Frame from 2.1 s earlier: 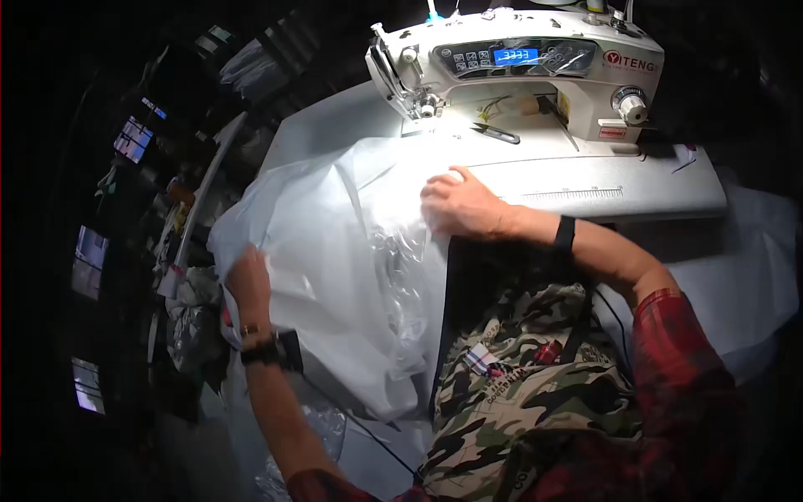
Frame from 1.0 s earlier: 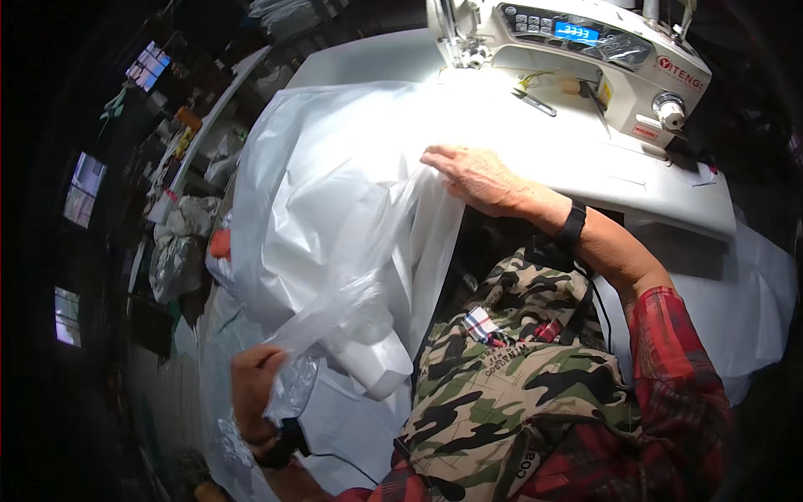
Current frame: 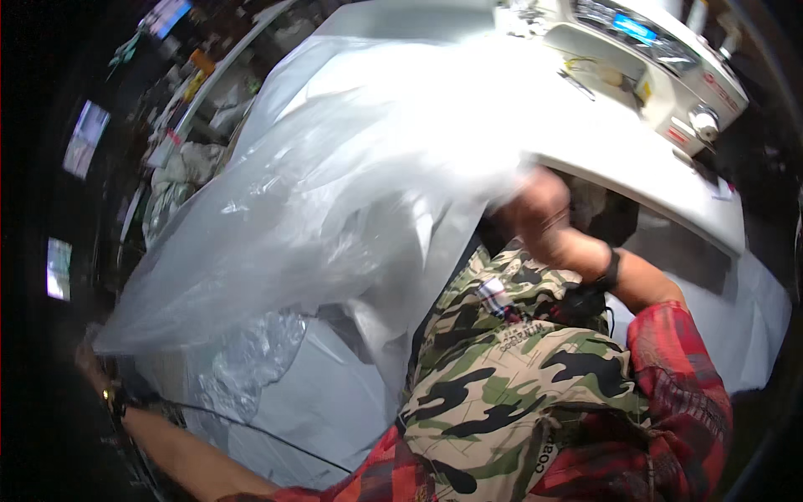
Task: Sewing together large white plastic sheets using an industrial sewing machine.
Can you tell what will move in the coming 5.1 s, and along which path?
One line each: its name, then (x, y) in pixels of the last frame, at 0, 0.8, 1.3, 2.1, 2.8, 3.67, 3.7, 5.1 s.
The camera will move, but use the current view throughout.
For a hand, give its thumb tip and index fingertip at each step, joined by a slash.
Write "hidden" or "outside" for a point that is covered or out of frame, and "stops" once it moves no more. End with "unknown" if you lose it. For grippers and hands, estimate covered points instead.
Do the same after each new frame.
large white woven plastic sheet: (389, 125) (370, 165) (410, 182) (407, 141) (412, 146) (408, 160) (407, 161) (409, 147)
clear plastic liner: (289, 232) (415, 246) (373, 264) (453, 249) (463, 218) (495, 205) (496, 207) (444, 210)
left hand: (88, 338)/(86, 333) (432, 219)/(428, 216) (362, 195)/(346, 192) (396, 171)/(392, 153) (452, 172)/(445, 164) (492, 191)/(490, 198) (489, 195)/(487, 201) (443, 161)/(437, 168)
right hand: (496, 205)/(489, 205) (479, 207)/(484, 225) (576, 196)/(571, 225) (522, 221)/(519, 195) (515, 202)/(518, 170) (532, 203)/(541, 191) (534, 203)/(543, 193) (467, 225)/(463, 219)

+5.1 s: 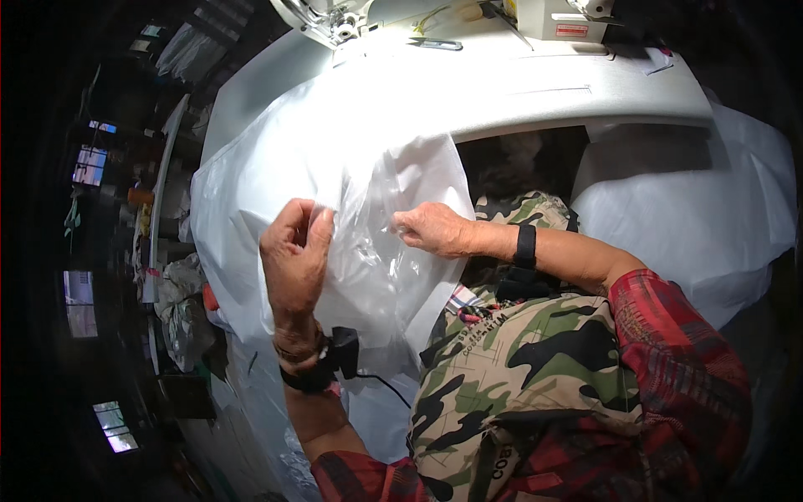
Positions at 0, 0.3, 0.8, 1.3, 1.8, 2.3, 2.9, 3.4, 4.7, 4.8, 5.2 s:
large white woven plastic sheet: (320, 195) (314, 210) (323, 207) (323, 215) (324, 205) (328, 197) (312, 214) (309, 193) (290, 221) (287, 223) (283, 226)
clear plastic liner: (370, 238) (390, 235) (375, 248) (396, 201) (395, 212) (391, 214) (406, 237) hidden hidden hidden hidden
left hand: (326, 211)/(325, 220) (374, 239)/(362, 239) (327, 227)/(330, 224) (391, 225)/(386, 233) (383, 234)/(388, 235) (377, 218)/(374, 229) (393, 214)/(392, 220) (378, 217)/(380, 231) (380, 244)/(377, 248) (380, 246)/(378, 247) (381, 262)/(367, 220)
right hand: (404, 237)/(399, 232) (401, 211)/(398, 220) (405, 259)/(387, 242) (405, 251)/(418, 242) (399, 283)/(407, 274) (413, 293)/(418, 281) (437, 251)/(449, 241) (393, 278)/(397, 265) (387, 101)/(366, 105) (383, 101)/(368, 103) (366, 102)/(369, 96)

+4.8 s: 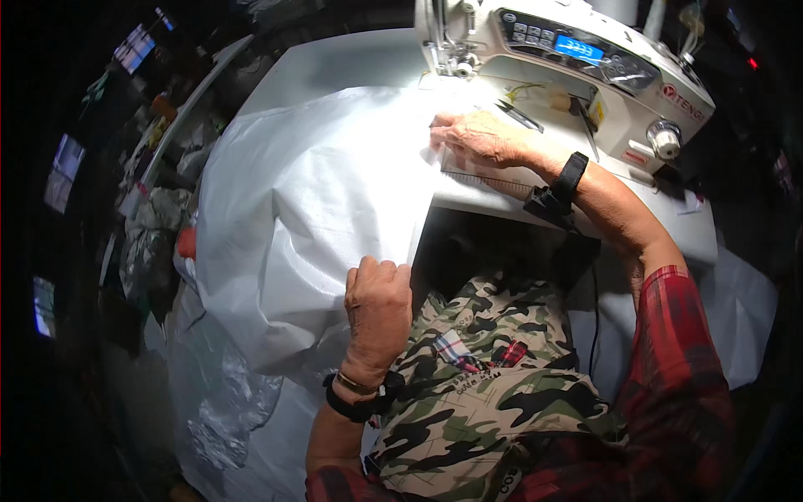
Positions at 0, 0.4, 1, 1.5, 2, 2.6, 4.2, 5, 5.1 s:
large white woven plastic sheet: (320, 220) (313, 220) (315, 223) (311, 221) (329, 224) (323, 218) (328, 148) (316, 196) (314, 203)
left hand: (404, 282)/(402, 283) (399, 297)/(404, 254) (403, 265)/(398, 255) (382, 272)/(386, 248) (432, 286)/(438, 257) (434, 273)/(439, 248) (424, 145)/(427, 150) (357, 198)/(343, 166) (356, 192)/(343, 161)
right hand: (455, 148)/(440, 142) (439, 140)/(443, 136) (452, 137)/(443, 134) (440, 128)/(442, 125) (454, 138)/(461, 119) (450, 136)/(457, 128) (438, 138)/(439, 130) (426, 235)/(418, 220) (423, 247)/(413, 231)

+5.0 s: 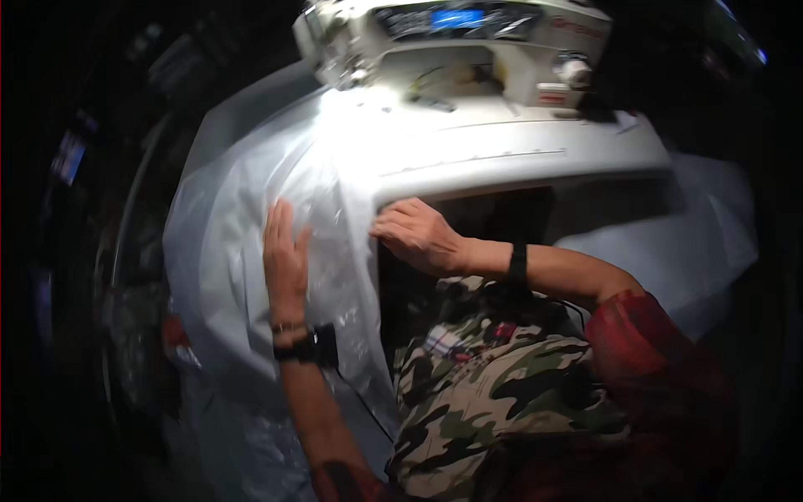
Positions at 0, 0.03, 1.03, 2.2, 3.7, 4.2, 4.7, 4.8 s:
large white woven plastic sheet: (270, 238) (271, 246) (276, 240) (231, 231) (283, 277) stops
clear plastic liner: (336, 264) (336, 264) (328, 285) (216, 321) (371, 296) (379, 287) (401, 272) (394, 281)
left hand: (308, 228)/(286, 203) (306, 224)/(285, 200) (293, 205)/(277, 184) (331, 304)/(320, 291) (363, 339)/(358, 339) (352, 296)/(334, 280) (404, 307)/(402, 305) (388, 321)/(383, 316)
right hand: (382, 239)/(369, 227) (383, 251)/(368, 239) (383, 315)/(383, 307) (394, 285)/(398, 278) (419, 264)/(407, 240) (392, 276)/(393, 283) (427, 273)/(438, 288) (427, 274)/(432, 287)

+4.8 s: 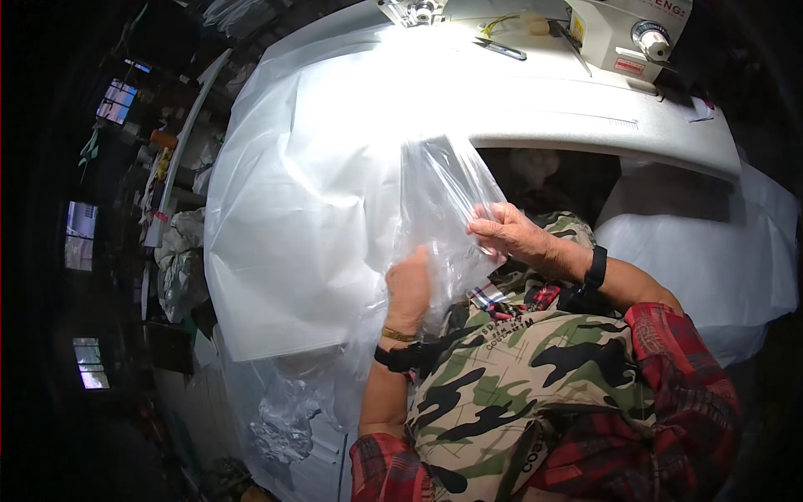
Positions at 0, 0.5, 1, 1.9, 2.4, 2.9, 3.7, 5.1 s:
large white woven plastic sheet: (320, 207) (327, 206) (322, 204) (332, 234) (330, 240) (331, 212) (339, 215) (358, 200)
clear plastic liner: (439, 226) (436, 217) (405, 229) (423, 195) (411, 202) (400, 234) (410, 240) (421, 215)
left hand: (427, 265)/(424, 259) (410, 238)/(408, 226) (351, 247)/(342, 241) (296, 211)/(309, 195) (296, 219)/(306, 198) (357, 228)/(361, 232) (384, 236)/(372, 242) (401, 216)/(404, 227)
right hand: (472, 224)/(475, 238) (452, 223)/(446, 237) (409, 231)/(395, 215) (406, 225)/(400, 214) (391, 240)/(391, 249) (395, 250)/(387, 245) (436, 247)/(439, 256) (461, 207)/(465, 182)

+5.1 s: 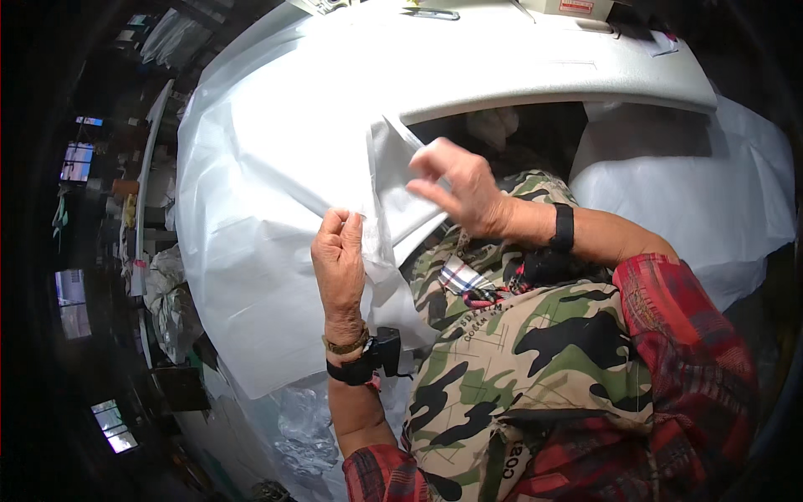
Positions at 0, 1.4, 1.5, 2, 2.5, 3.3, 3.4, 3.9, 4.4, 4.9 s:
large white woven plastic sheet: (307, 207) (273, 150) (260, 122) (277, 207) (268, 233) (272, 221) (267, 220) (261, 187) (240, 176) (242, 170)
clear plastic liner: (376, 207) (355, 313) (344, 325) hidden hidden hidden hidden hidden (364, 324) (364, 324)
left hand: (354, 213)/(361, 224) (275, 190)/(283, 189) (287, 170)/(294, 172) (371, 232)/(370, 228) (369, 234)/(354, 206) (345, 234)/(339, 218) (351, 233)/(342, 216) (387, 213)/(384, 218) (359, 128)/(352, 140) (358, 68)/(351, 72)
right hand: (417, 189)/(416, 162) (328, 189)/(337, 190) (257, 237)/(252, 247) (382, 197)/(386, 189) (367, 194)/(356, 180) (353, 111)/(354, 89) (345, 103)/(343, 81) (356, 91)/(365, 67) (365, 99)/(359, 67) (368, 79)/(366, 64)

